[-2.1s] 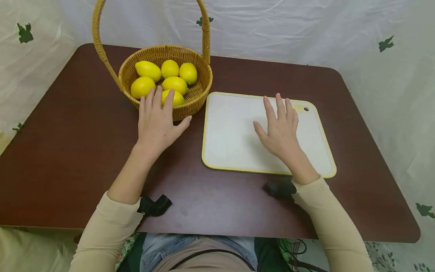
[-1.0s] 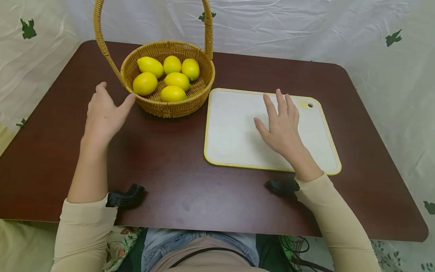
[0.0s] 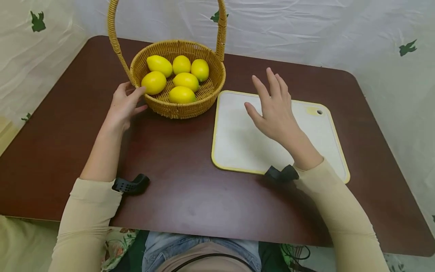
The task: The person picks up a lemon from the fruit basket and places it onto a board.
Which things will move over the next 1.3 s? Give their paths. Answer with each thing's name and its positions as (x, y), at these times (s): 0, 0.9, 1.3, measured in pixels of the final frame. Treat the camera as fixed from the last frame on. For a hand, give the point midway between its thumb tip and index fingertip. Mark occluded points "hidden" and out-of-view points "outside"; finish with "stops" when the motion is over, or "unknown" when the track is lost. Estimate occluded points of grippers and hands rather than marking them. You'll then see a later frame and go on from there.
right hand: (256, 92) (204, 66) (192, 61)

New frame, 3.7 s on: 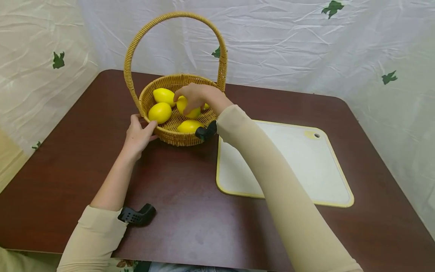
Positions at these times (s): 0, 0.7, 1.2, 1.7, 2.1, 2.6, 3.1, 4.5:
yellow lemon: (188, 107) (191, 99) (206, 95) (222, 98) (235, 105) (256, 113) (279, 120) (298, 127)
right hand: (187, 109) (192, 102) (204, 98) (220, 100) (234, 105) (255, 114) (278, 119) (295, 127)

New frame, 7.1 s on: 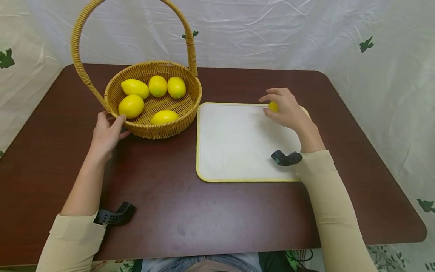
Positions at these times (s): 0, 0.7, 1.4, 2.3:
right hand: (269, 106) (253, 100) (197, 81) (172, 76)

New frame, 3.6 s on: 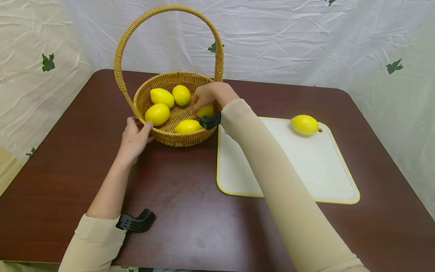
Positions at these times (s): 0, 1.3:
yellow lemon: (205, 110) (203, 100)
right hand: (202, 114) (201, 102)

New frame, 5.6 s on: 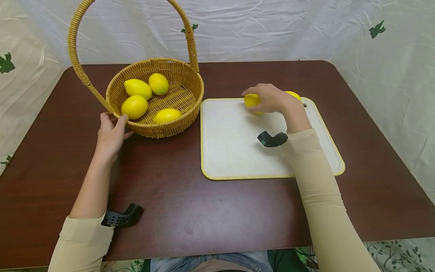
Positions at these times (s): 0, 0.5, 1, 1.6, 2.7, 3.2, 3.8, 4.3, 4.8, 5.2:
right hand: (253, 103) (254, 103) (254, 103) (254, 103) (253, 100) (254, 100) (242, 93) (216, 85) (183, 84) (160, 87)

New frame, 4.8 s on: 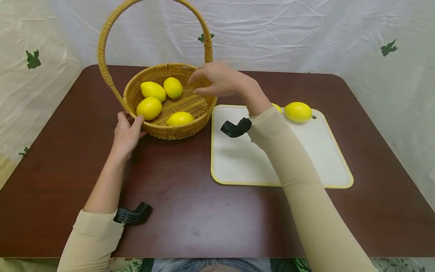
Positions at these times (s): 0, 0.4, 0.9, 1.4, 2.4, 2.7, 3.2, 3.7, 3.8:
yellow lemon: (173, 88) (173, 88) (172, 89) (173, 89) (181, 98) (183, 99) (176, 94) (172, 91) (171, 92)
right hand: (200, 90) (177, 91) (171, 88) (173, 86) (178, 101) (181, 103) (176, 99) (171, 94) (171, 93)

